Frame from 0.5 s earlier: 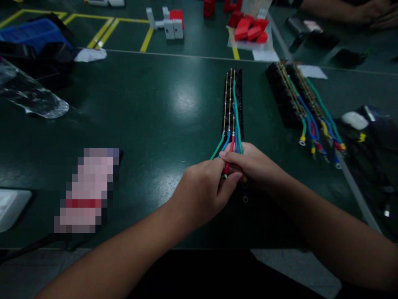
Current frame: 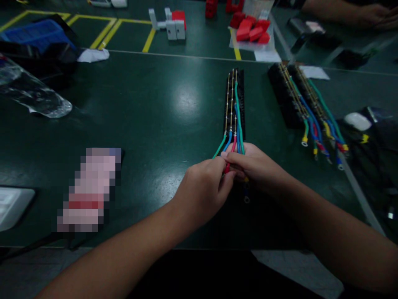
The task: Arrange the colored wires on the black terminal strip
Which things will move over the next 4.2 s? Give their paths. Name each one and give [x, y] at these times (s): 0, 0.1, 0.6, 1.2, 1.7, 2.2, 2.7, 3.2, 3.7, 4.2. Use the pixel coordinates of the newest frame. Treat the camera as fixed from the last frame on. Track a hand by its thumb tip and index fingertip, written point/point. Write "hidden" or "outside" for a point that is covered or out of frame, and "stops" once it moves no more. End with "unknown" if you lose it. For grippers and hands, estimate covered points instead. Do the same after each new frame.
left hand: [230, 173]/[226, 175] [230, 173]/[226, 175] [230, 171]/[226, 175] [231, 174]/[227, 175] [232, 177]/[229, 171] [234, 181]/[229, 174] [233, 179]/[230, 169] [233, 179]/[229, 171] [233, 178]/[230, 168] [233, 180]/[230, 168]

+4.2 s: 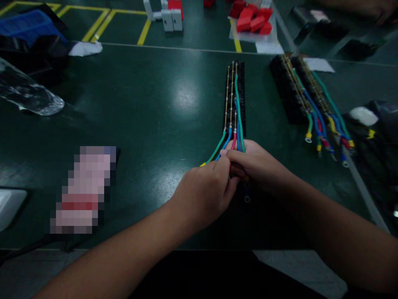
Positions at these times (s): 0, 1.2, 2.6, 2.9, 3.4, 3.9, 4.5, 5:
left hand: [233, 178]/[230, 166] [232, 182]/[229, 176] [226, 171]/[222, 176] [227, 170]/[222, 172] stops

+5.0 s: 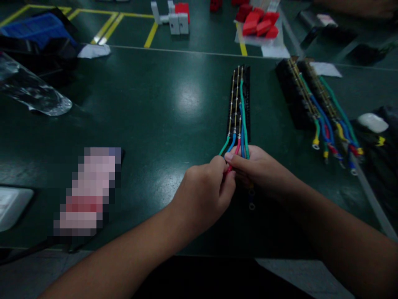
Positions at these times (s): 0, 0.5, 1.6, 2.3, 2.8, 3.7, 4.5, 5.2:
left hand: [231, 173]/[226, 176] [238, 169]/[233, 182] [231, 175]/[226, 180] [232, 174]/[225, 180] [219, 162]/[214, 167] [246, 190]/[226, 184] [232, 175]/[223, 182] [239, 183]/[227, 178]
right hand: [223, 157]/[232, 169] [224, 155]/[236, 172] [224, 155]/[235, 169] [226, 153]/[237, 171] [226, 156]/[226, 157] [229, 153]/[232, 157] [231, 146]/[234, 156] [228, 159]/[229, 159]

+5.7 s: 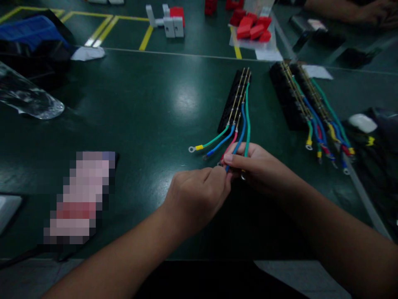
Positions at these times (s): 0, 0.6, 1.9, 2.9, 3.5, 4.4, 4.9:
left hand: [228, 178]/[220, 185] [228, 179]/[221, 183] [226, 181]/[223, 182] [226, 177]/[221, 180] [227, 176]/[221, 181] [241, 172]/[242, 185] [247, 177]/[243, 188]
right hand: [222, 159]/[226, 163] [222, 158]/[229, 167] [220, 158]/[234, 172] [219, 157]/[231, 169] [219, 156]/[228, 168] [226, 150]/[228, 165] [225, 151]/[229, 165]

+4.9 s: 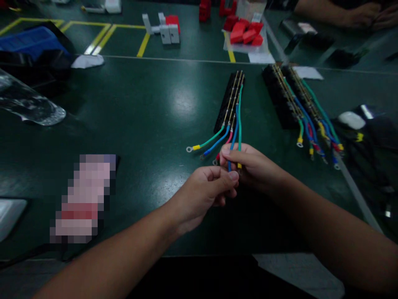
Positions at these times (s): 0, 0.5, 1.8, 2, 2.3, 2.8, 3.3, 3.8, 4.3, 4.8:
left hand: [241, 174]/[238, 184] [247, 168]/[248, 181] [239, 170]/[240, 183] [239, 171]/[236, 184] [238, 170]/[239, 183] [239, 170]/[240, 183] [240, 171]/[239, 184] [240, 170]/[239, 184] [236, 168]/[240, 181] [237, 168]/[240, 184]

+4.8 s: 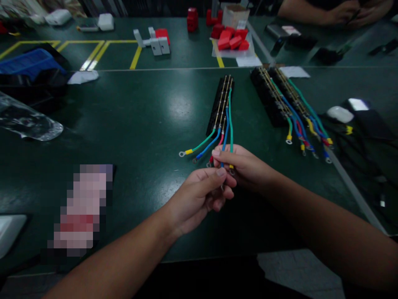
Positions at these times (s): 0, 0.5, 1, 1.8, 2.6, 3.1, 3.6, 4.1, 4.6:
left hand: [228, 169]/[232, 185] [227, 170]/[231, 184] [226, 169]/[229, 183] [229, 170]/[232, 189] [229, 186]/[240, 168] [225, 177]/[228, 173] [227, 182]/[234, 172] [223, 173]/[225, 173] [220, 165]/[219, 181]
right hand: [211, 152]/[217, 166] [212, 152]/[216, 164] [214, 149]/[216, 163] [215, 152]/[225, 168] [216, 152]/[232, 170] [209, 158]/[218, 174] [213, 152]/[225, 172] [207, 161]/[217, 176] [204, 165]/[214, 177]

